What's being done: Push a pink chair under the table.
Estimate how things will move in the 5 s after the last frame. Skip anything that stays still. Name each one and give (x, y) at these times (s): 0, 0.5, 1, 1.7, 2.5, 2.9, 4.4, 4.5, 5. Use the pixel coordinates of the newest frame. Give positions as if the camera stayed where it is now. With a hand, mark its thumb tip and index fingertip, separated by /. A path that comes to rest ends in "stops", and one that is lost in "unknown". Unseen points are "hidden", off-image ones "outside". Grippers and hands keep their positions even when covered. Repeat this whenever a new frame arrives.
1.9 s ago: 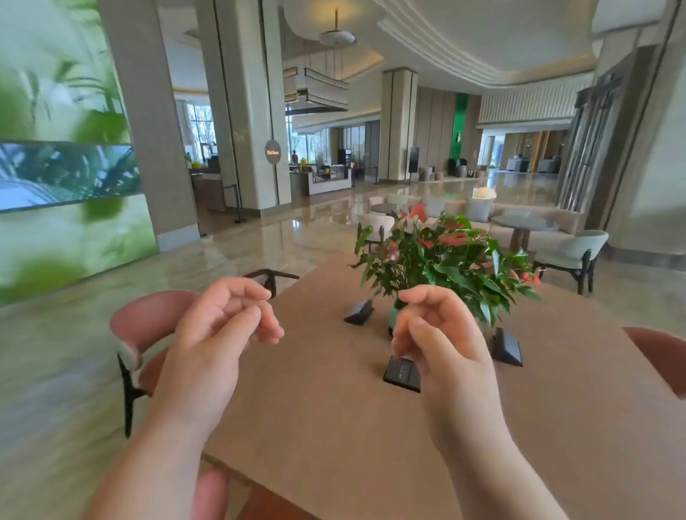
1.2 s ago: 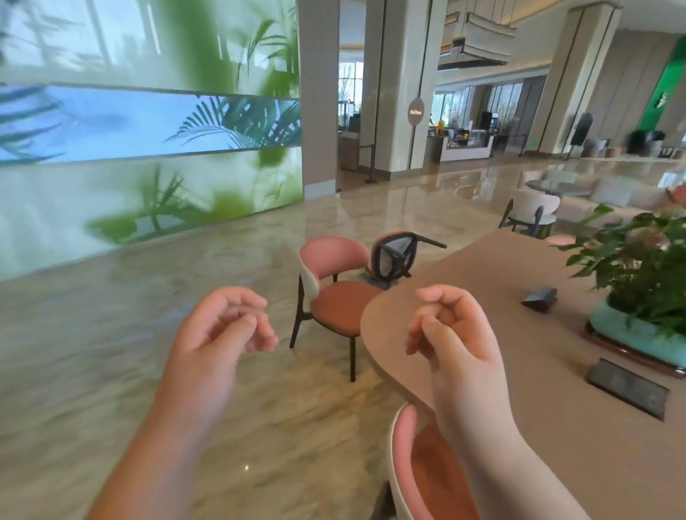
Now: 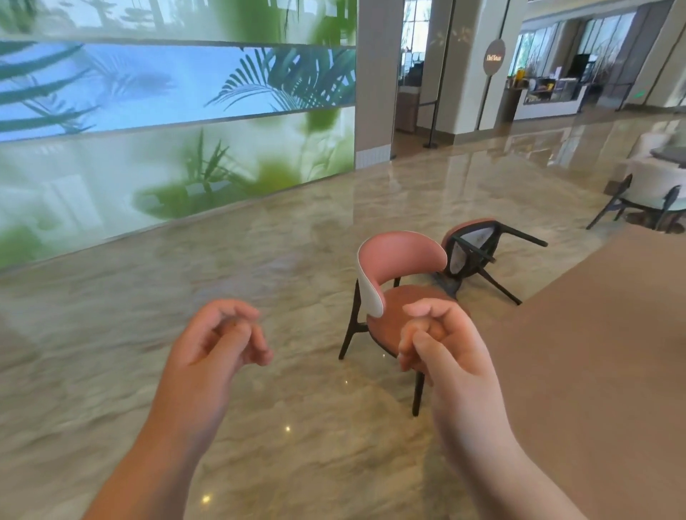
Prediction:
left hand: (247, 325)/(258, 321) (223, 212)/(228, 210) (216, 175)/(219, 170) (269, 144)/(272, 144) (277, 137)/(279, 134) (299, 136)/(302, 130) (379, 130)/(382, 128) (386, 129)/(389, 127) (427, 127)/(430, 125)
right hand: (416, 337)/(405, 319) (314, 224)/(305, 213) (289, 186)/(281, 177) (317, 155)/(313, 148) (306, 139)/(303, 134) (324, 139)/(321, 134) (394, 137)/(394, 133) (401, 137)/(401, 133) (439, 136)/(439, 132)

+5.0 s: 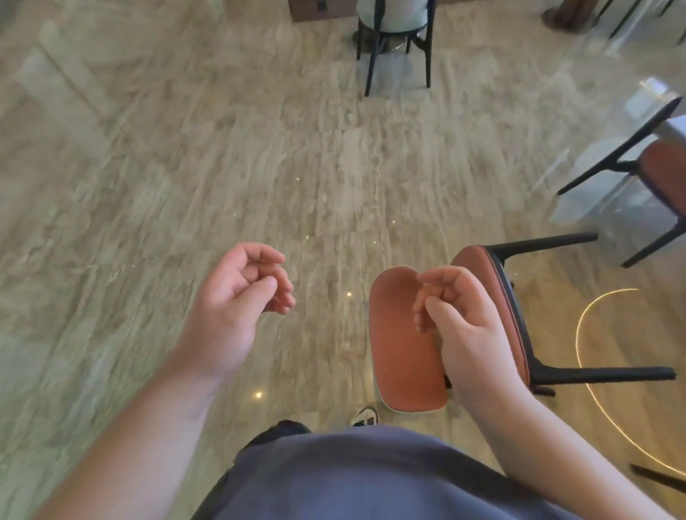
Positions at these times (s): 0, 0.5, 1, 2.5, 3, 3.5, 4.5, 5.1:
pink chair with black legs: (472, 311) (472, 311) (472, 311) (472, 311) (472, 311) (419, 338) (440, 327) (516, 300)
left hand: (268, 282)/(284, 266) (373, 176)/(388, 167) (364, 131)/(377, 129) (361, 328)/(365, 334) (363, 328)/(367, 331) (369, 322)/(372, 324) (388, 306)/(390, 307) (443, 277)/(432, 280)
right hand: (432, 302)/(417, 283) (476, 243)/(471, 219) (417, 215)/(426, 201) (367, 364)/(367, 358) (367, 373)/(375, 375) (377, 372)/(383, 376) (399, 366)/(403, 370) (461, 351)/(457, 361)

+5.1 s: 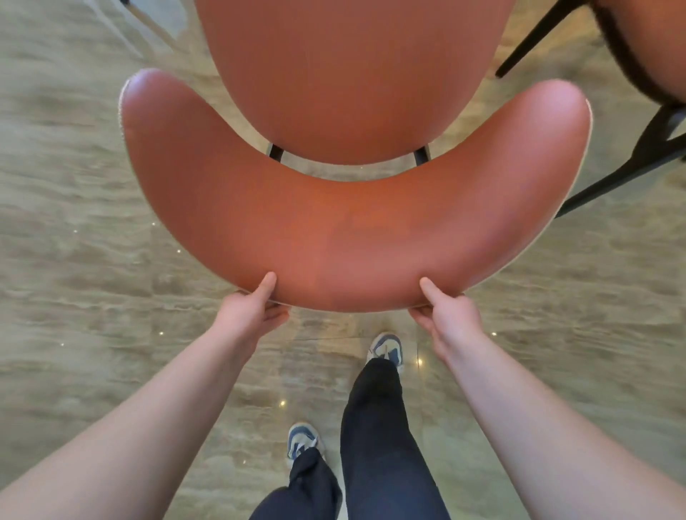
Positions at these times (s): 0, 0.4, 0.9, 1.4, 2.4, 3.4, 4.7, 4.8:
pink chair with black legs: (352, 161) (360, 50) outside outside outside outside outside outside
left hand: (271, 275)/(270, 288) (268, 169)/(258, 194) outside/(256, 19) outside outside outside outside outside
right hand: (421, 280)/(427, 282) (427, 184)/(434, 187) outside/(444, 10) outside outside outside outside outside

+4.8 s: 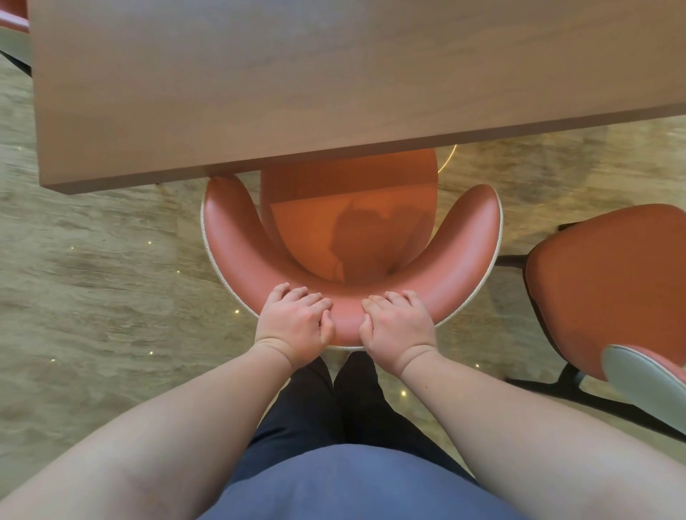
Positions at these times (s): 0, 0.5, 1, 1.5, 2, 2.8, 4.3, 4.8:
pink chair with black legs: (352, 247) (350, 247) (350, 253) (352, 256) (356, 250) (354, 256) (354, 273) (345, 271)
left hand: (322, 313)/(321, 311) (298, 302)/(300, 282) (261, 253)/(258, 267) (259, 254)/(258, 266) (242, 296)/(228, 255) (218, 233)/(193, 230) (235, 212)/(218, 211) (216, 230)/(205, 231)
right hand: (371, 318)/(374, 313) (403, 300)/(399, 280) (437, 267)/(432, 269) (442, 267)/(434, 270) (468, 295)/(477, 263) (463, 246)/(485, 246) (469, 236)/(478, 225) (459, 205)/(467, 196)

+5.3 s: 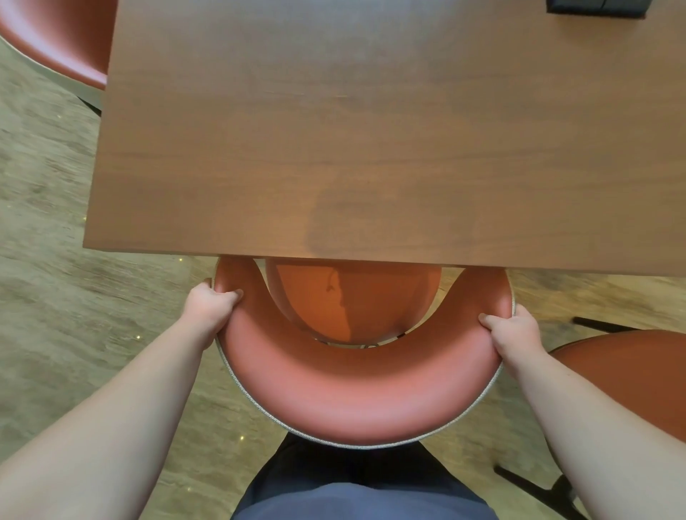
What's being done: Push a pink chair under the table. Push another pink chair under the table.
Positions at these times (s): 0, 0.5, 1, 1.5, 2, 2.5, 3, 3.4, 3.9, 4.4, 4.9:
pink chair with black legs: (358, 343) (354, 345) (354, 341) (352, 340) (349, 334) (487, 349) stops
left hand: (240, 291)/(225, 290) (242, 286)/(228, 284) (245, 283)/(227, 286) (242, 310)/(212, 281) (233, 316)/(219, 276) (365, 390)/(407, 379) outside outside outside outside outside
right hand: (480, 316)/(490, 309) (479, 311)/(492, 308) (474, 304)/(495, 310) (472, 340)/(512, 318) (486, 359)/(516, 333) outside outside outside outside outside outside

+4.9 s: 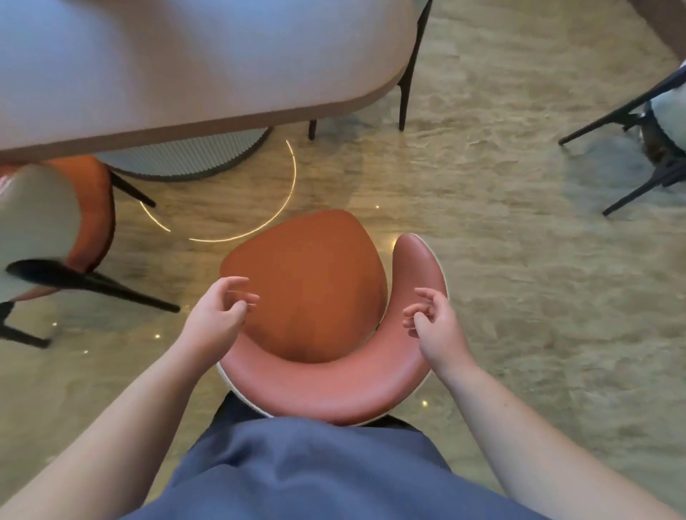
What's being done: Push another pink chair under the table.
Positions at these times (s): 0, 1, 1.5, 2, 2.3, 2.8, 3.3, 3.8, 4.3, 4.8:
pink chair with black legs: (327, 316) (329, 323) (330, 322) (330, 322) (325, 311) (301, 289) (280, 251) (276, 234) (272, 230) (270, 231)
left hand: (236, 304)/(247, 281) (259, 354)/(232, 373) (256, 360)/(236, 367) (249, 359)/(237, 359) (231, 338)/(222, 338) (181, 296)/(174, 300) (153, 242)/(145, 244) (151, 200)/(144, 201) (147, 185)/(142, 185) (145, 181)/(139, 183)
right hand: (422, 315)/(415, 292) (411, 284)/(432, 275) (415, 288)/(424, 277) (419, 285)/(422, 274) (412, 265)/(416, 255) (378, 231)/(384, 222) (353, 190)/(358, 182) (337, 165)/(342, 158) (330, 160)/(336, 154) (325, 160)/(330, 154)

